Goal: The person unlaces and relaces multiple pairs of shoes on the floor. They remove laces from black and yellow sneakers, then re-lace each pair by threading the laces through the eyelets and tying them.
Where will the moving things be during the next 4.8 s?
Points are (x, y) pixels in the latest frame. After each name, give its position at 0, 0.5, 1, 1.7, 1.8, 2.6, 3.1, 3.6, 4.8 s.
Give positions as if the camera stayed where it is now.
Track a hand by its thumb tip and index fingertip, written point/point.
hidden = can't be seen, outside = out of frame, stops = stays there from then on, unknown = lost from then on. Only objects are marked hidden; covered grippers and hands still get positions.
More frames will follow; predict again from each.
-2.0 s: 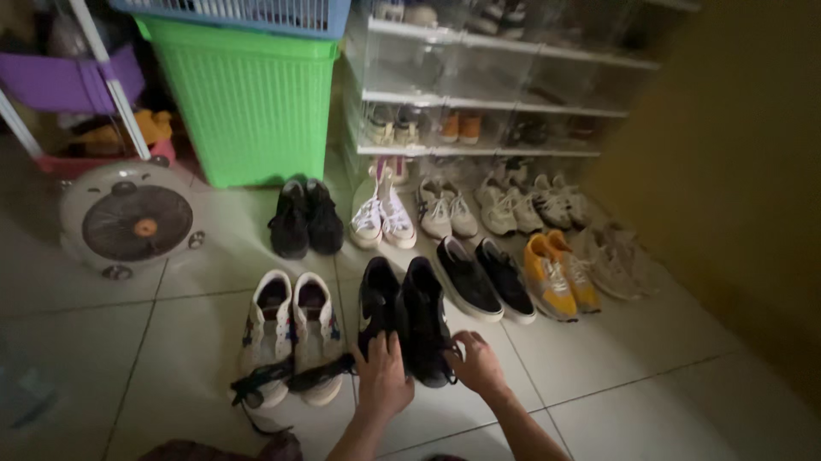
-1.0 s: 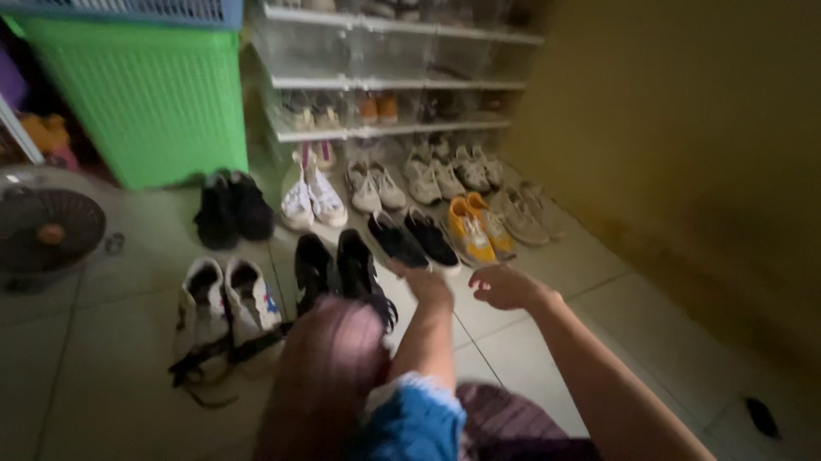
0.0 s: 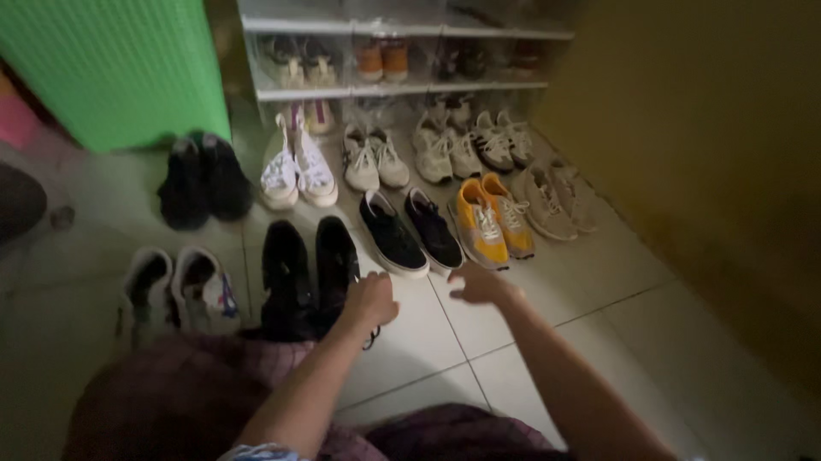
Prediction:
black sneaker with white sole: (391, 234) (391, 234) (399, 258) (413, 288) (409, 287) (408, 294) (407, 306) stops
black sneaker with white sole: (434, 230) (434, 230) (439, 261) (445, 291) stops
black shoelace: (390, 229) (390, 229) (390, 229) (390, 229) (411, 278) (396, 245) (401, 265) stops
left hand: (394, 311)/(389, 295) (412, 292)/(414, 309) (409, 312)/(402, 323) (426, 327)/(388, 296) (427, 325)/(390, 287) (414, 298)/(392, 275) (410, 284)/(404, 284) (407, 299)/(403, 291) (401, 293)/(399, 289)
right hand: (459, 300)/(458, 285) (460, 290)/(459, 297) (447, 329)/(450, 309) (426, 301)/(430, 298) (410, 301)/(418, 295) (419, 243)/(414, 242) (414, 300)/(412, 283) (412, 297)/(410, 287) (420, 303)/(414, 297)

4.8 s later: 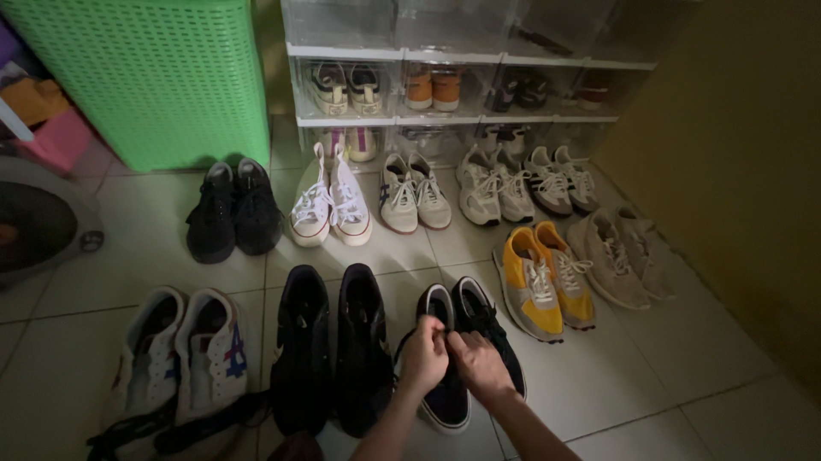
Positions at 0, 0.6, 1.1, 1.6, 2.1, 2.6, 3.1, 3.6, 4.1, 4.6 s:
black shoelace: (443, 336) (435, 336) (436, 324) (439, 339) (437, 316) (438, 334) (445, 337) (444, 340) stops
left hand: (437, 336)/(434, 330) (423, 341)/(422, 339) (423, 326)/(426, 317) (430, 337)/(428, 332) (425, 284)/(423, 278) (427, 346)/(432, 344) (436, 345)/(439, 346) (435, 348)/(434, 350) (432, 343)/(442, 334) (433, 352)/(439, 346)
right hand: (457, 354)/(451, 345) (442, 344)/(460, 358) (451, 324)/(448, 320) (463, 324)/(460, 342) (453, 391)/(460, 366) (468, 337)/(465, 329) (458, 355)/(448, 345) (462, 361)/(447, 341) (462, 362)/(451, 346) (463, 372)/(450, 357)

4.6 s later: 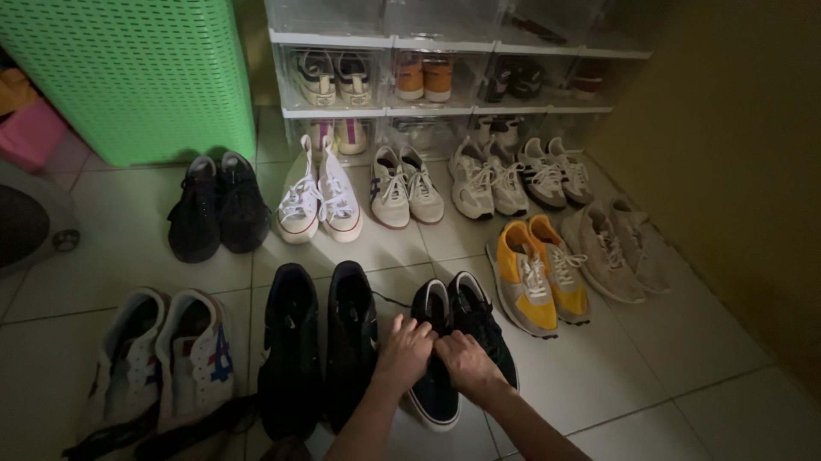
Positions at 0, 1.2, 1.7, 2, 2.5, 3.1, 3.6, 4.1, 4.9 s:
black shoelace: (435, 339) (443, 356) (435, 335) (424, 334) (431, 351) (428, 346) (428, 351) (431, 354) (471, 351)
left hand: (424, 347)/(430, 341) (443, 344)/(439, 343) (424, 295)/(424, 280) (393, 277)/(405, 233) (418, 362)/(425, 356) (418, 360)/(422, 354) (425, 357)/(428, 352) (426, 361)/(429, 357) (433, 363)/(438, 363)
right hand: (454, 366)/(441, 352) (425, 405)/(448, 363) (425, 411)/(448, 363) (440, 378)/(449, 365) (444, 360)/(436, 352) (444, 363)/(436, 352) (447, 363)/(435, 354) (446, 368)/(432, 356) (512, 295)/(515, 288)

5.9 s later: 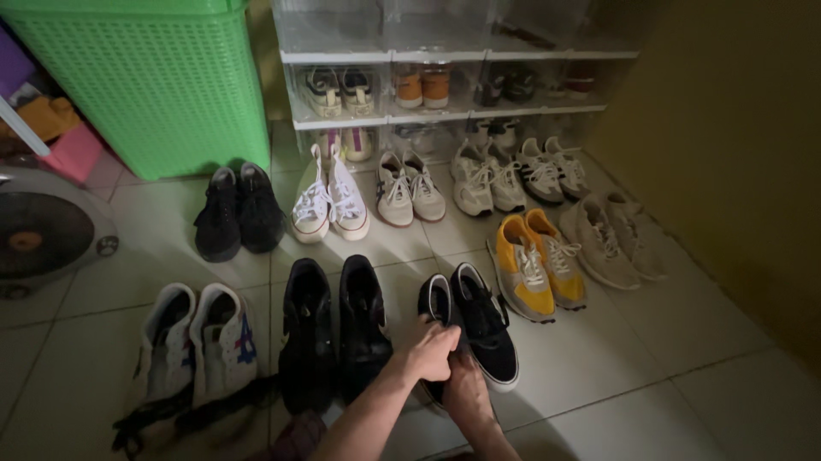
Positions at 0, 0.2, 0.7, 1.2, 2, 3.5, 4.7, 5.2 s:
black shoelace: (449, 343) (447, 338) (438, 323) (440, 356) (439, 359) (438, 353) (457, 350) (446, 352)
left hand: (434, 361)/(447, 346) (433, 340)/(440, 325) (418, 292)/(405, 283) (436, 364)/(432, 355) (439, 369)/(436, 352) (430, 361)/(435, 344) (439, 360)/(436, 343) (441, 356)/(436, 354)
right hand: (446, 375)/(445, 357) (444, 375)/(453, 350) (443, 375)/(453, 351) (450, 360)/(449, 357) (446, 368)/(446, 359) (451, 359)/(444, 353) (480, 351)/(506, 363) (468, 336)/(473, 326)

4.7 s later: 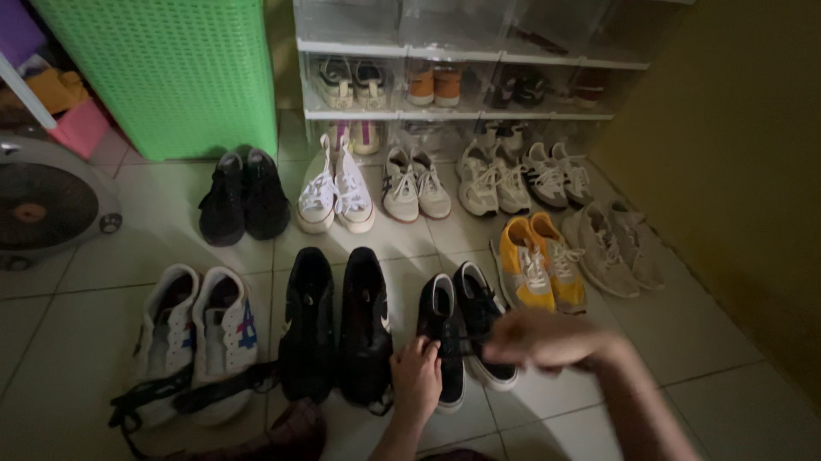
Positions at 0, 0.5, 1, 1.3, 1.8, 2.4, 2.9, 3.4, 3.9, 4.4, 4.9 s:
black shoelace: (462, 347) (445, 349) (446, 344) (437, 334) (438, 323) (448, 285) (498, 357) (520, 368) (518, 365) (519, 364) (437, 337)
left hand: (438, 356)/(435, 339) (440, 352)/(435, 350) (437, 349)/(443, 344) (426, 315)/(422, 311) (410, 276)/(413, 276) (468, 218)/(445, 237) (408, 343)/(406, 339) (434, 355)/(436, 350) (438, 355)/(439, 344) (441, 348)/(437, 333) (419, 303)/(420, 310)
right hand: (486, 349)/(510, 362) (468, 333)/(474, 324) (453, 368)/(450, 353) (448, 368)/(448, 351) (449, 372)/(445, 348) (448, 360)/(455, 351) (591, 356)/(574, 350) (450, 370)/(457, 354) (448, 360)/(454, 353) (453, 357)/(462, 350) (452, 361)/(462, 353)

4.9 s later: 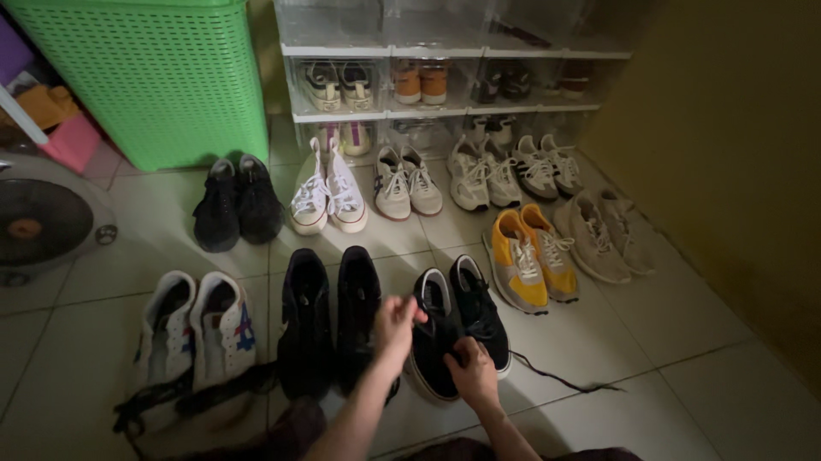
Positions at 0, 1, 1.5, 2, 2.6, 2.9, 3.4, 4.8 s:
black shoelace: (432, 333) (442, 349) (441, 342) (450, 333) (449, 315) (454, 312) (459, 290) (452, 296)
left hand: (413, 301)/(414, 307) (441, 368)/(414, 335) (442, 370)/(414, 338) (442, 368)/(415, 338) (444, 366)/(414, 334) (444, 367)/(415, 335) (444, 371)/(426, 331) (466, 229)/(470, 227)
right hand: (448, 356)/(458, 348) (445, 340)/(442, 336) (452, 338)/(447, 331) (466, 307)/(466, 301) (473, 278)/(467, 273) (476, 284)/(471, 279) (469, 250)/(494, 260) (455, 361)/(463, 337)

